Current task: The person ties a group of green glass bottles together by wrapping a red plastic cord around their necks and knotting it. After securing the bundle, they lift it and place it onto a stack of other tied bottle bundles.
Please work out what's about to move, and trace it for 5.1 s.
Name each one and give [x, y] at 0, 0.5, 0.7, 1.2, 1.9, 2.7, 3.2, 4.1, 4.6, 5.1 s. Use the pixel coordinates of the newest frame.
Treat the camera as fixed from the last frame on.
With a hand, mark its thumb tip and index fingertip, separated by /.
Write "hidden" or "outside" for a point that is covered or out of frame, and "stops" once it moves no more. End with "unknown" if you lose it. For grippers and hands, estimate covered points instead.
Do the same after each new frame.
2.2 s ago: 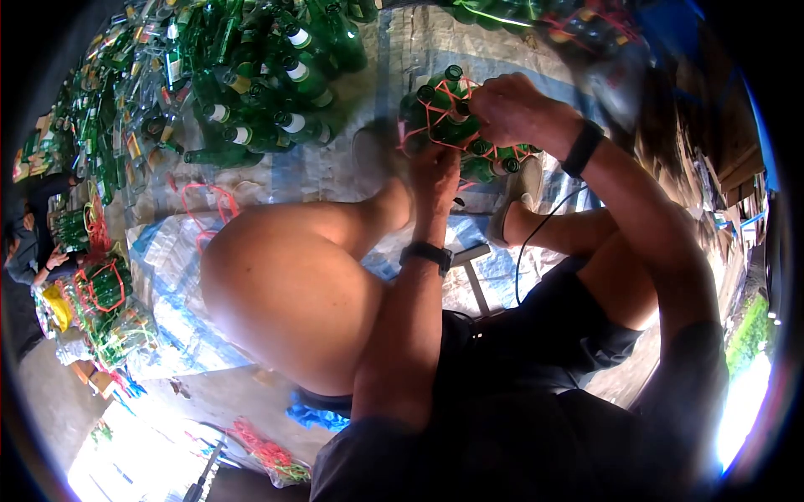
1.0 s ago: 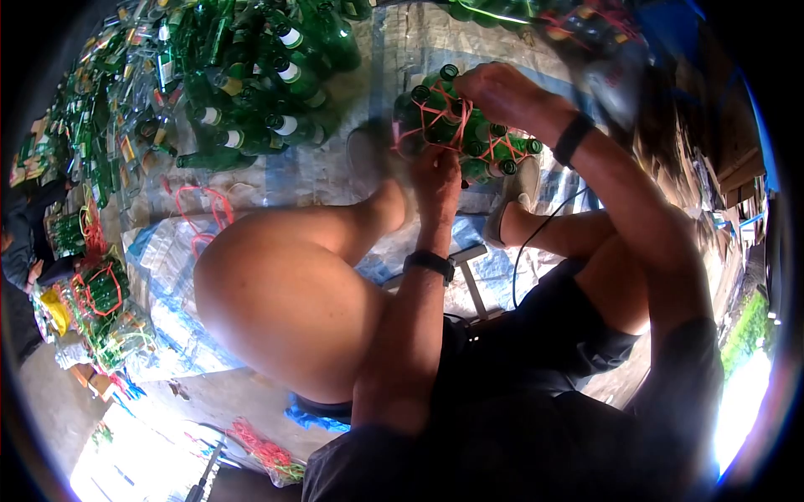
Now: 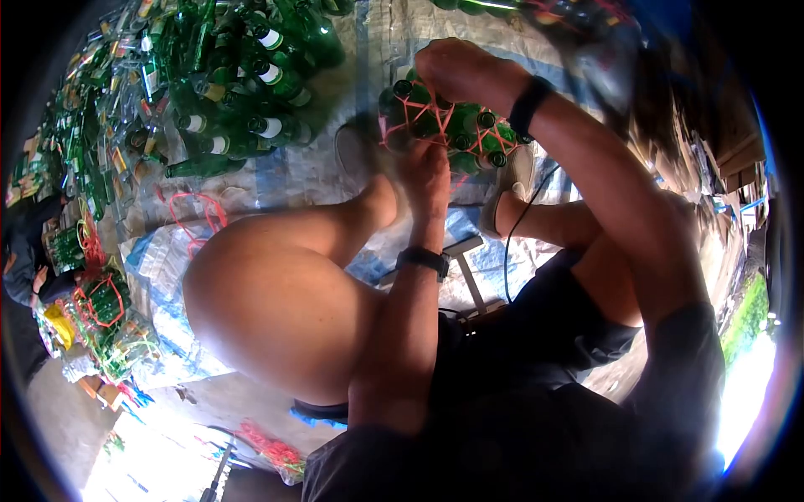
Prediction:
red plastic cord: [438, 120] [437, 122] [438, 122] [452, 130] [448, 131] [454, 125] [454, 131] [454, 130] [466, 126] [454, 124]
left hand: [436, 143]/[442, 139] [431, 142]/[433, 146] [440, 147]/[438, 154] [440, 143]/[446, 149] [441, 146]/[441, 150] [442, 150]/[438, 151] [448, 154]/[444, 148] [432, 150]/[433, 145] [449, 151]/[439, 142] [440, 155]/[437, 145]
right hand: [434, 76]/[439, 73] [446, 82]/[446, 81] [458, 86]/[457, 87] [448, 196]/[451, 195] [512, 223]/[517, 226] [745, 260]/[738, 264] [696, 283]/[691, 296] [678, 291]/[677, 290] [682, 292]/[676, 301] [712, 271]/[708, 277]

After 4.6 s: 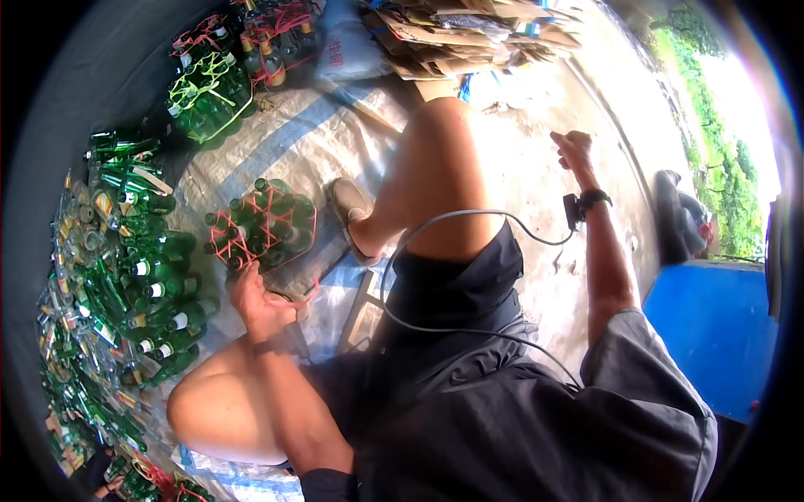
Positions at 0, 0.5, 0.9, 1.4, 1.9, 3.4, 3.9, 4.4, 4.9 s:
red plastic cord: [254, 232] [245, 239] [238, 237] [232, 243] [235, 238] [243, 254] stops
left hand: [256, 257]/[251, 255] [253, 264]/[250, 259] [249, 264]/[247, 262] [237, 261]/[225, 261] [238, 266]/[233, 260] [253, 277]/[251, 272] [254, 277]/[248, 267] [254, 276]/[247, 270] [255, 272]/[254, 277]
right hand: [552, 131]/[557, 142] [462, 104]/[472, 111] [256, 256]/[248, 249] [250, 252]/[233, 234] [246, 254]/[228, 244] [260, 251]/[249, 242] [264, 248]/[251, 240] [258, 254]/[254, 248] [265, 251]/[254, 247]

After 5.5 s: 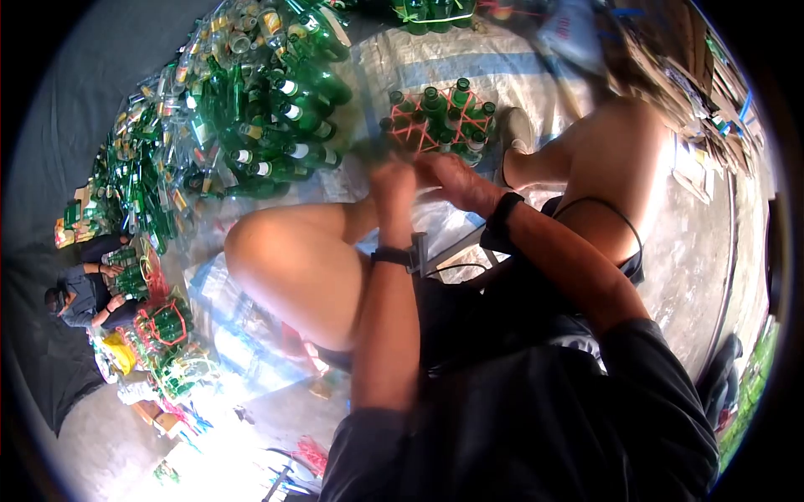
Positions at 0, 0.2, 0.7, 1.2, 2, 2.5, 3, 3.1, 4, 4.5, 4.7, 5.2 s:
red plastic cord: [427, 132] [427, 133] [429, 133] [426, 127] [428, 127] [430, 128] [423, 119] stops
left hand: [405, 163]/[408, 169] [409, 169]/[408, 175] [409, 144]/[413, 135] [422, 145]/[422, 141] [420, 137]/[425, 135] [423, 130]/[421, 131] [422, 131]/[419, 136] [420, 132]/[419, 135] [419, 127]/[421, 136] [420, 132]/[424, 129] stops
right hand: [412, 171]/[403, 165] [412, 165]/[406, 163] [422, 169]/[428, 174] [425, 148]/[423, 157] [432, 137]/[439, 139] [432, 118]/[435, 122] [424, 123]/[435, 118] [423, 125]/[436, 117] [419, 127]/[430, 117] [421, 126]/[433, 115] [424, 130]/[432, 121] [416, 132]/[429, 130]

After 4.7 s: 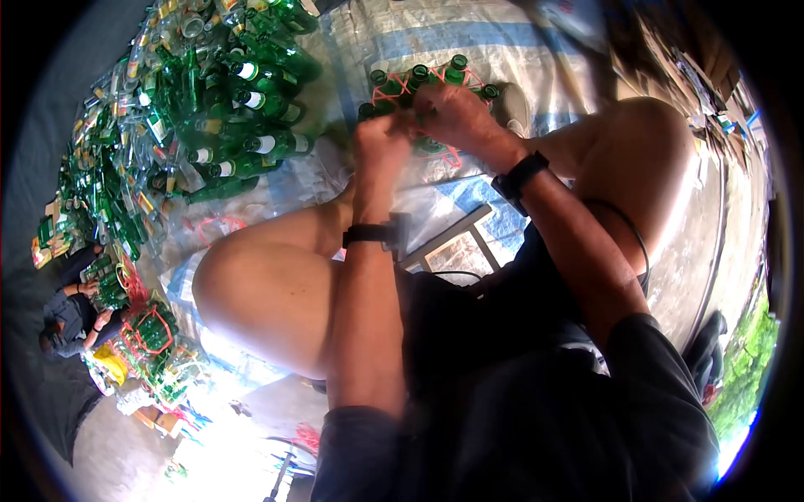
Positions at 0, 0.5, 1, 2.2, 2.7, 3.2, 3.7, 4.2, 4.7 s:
right hand: [413, 118]/[422, 107] [404, 122]/[419, 118] [409, 121]/[405, 122] [406, 119]/[416, 122] [407, 123]/[414, 119] [415, 125]/[426, 127] [418, 131]/[423, 123] [407, 129]/[407, 122] [413, 130]/[412, 127]

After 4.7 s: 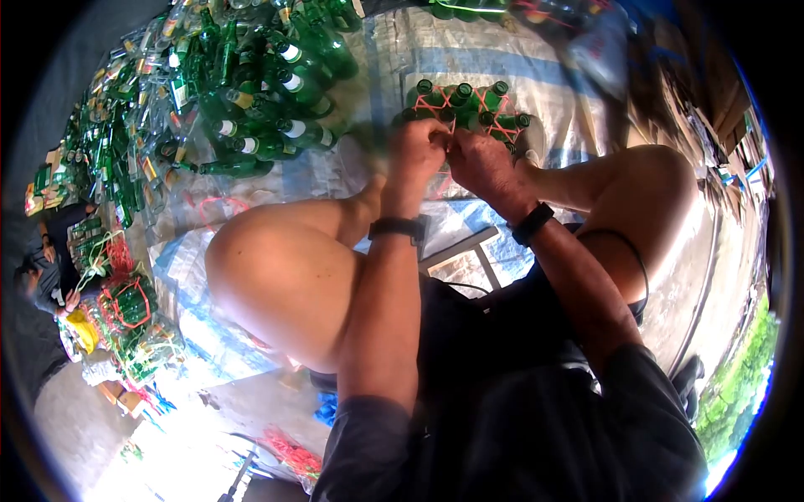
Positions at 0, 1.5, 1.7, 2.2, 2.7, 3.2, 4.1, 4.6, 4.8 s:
red plastic cord: [452, 124] [458, 133] [459, 133] [458, 135] [469, 128] [492, 122] [457, 125] stops
left hand: [444, 132]/[447, 130] [444, 129]/[444, 127] [444, 131]/[444, 129] [445, 132]/[444, 130] [444, 112]/[437, 111] outside outside outside outside
right hand: [451, 141]/[450, 138] [460, 192]/[463, 193] [453, 195]/[453, 195] [462, 192]/[460, 187] [462, 195]/[462, 190] [500, 172]/[498, 167] [466, 131]/[449, 85] [457, 129]/[440, 116] [452, 122]/[441, 94]

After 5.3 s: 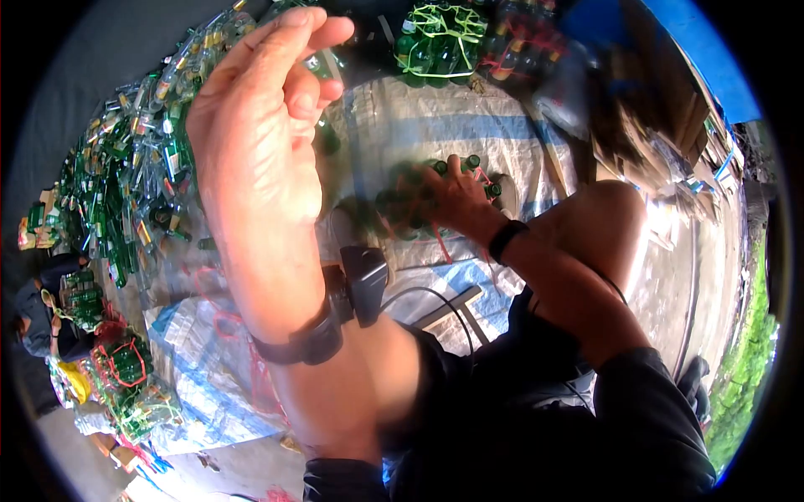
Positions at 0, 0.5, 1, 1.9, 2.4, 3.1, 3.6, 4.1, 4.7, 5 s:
bundle of green glass bottles: [435, 197] [433, 200] [434, 200] [443, 190] [477, 134] [516, 80] [522, 76] [524, 69] [535, 70] [535, 70]
red plastic cord: [431, 203] [424, 209] [427, 209] [439, 192] [485, 129] [520, 71] [526, 66] [528, 61] [540, 63] [540, 63]
left hand: [291, 20]/[312, 16] [283, 22]/[303, 18] [318, 21]/[339, 17] [348, 13]/[363, 7] [372, 6]/[390, 3] [399, 14]/[411, 23] [400, 18]/[416, 21] [436, 8]/[446, 18] [447, 18]/[449, 22] [443, 14]/[447, 15]
right hand: [423, 202]/[414, 169] [423, 206]/[411, 171] [422, 209]/[410, 170] [433, 185]/[422, 166] [485, 129]/[473, 112] [536, 79]/[522, 60] [534, 77]/[524, 57] [533, 74]/[527, 56] [540, 63]/[535, 44] [555, 17]/[545, 6]

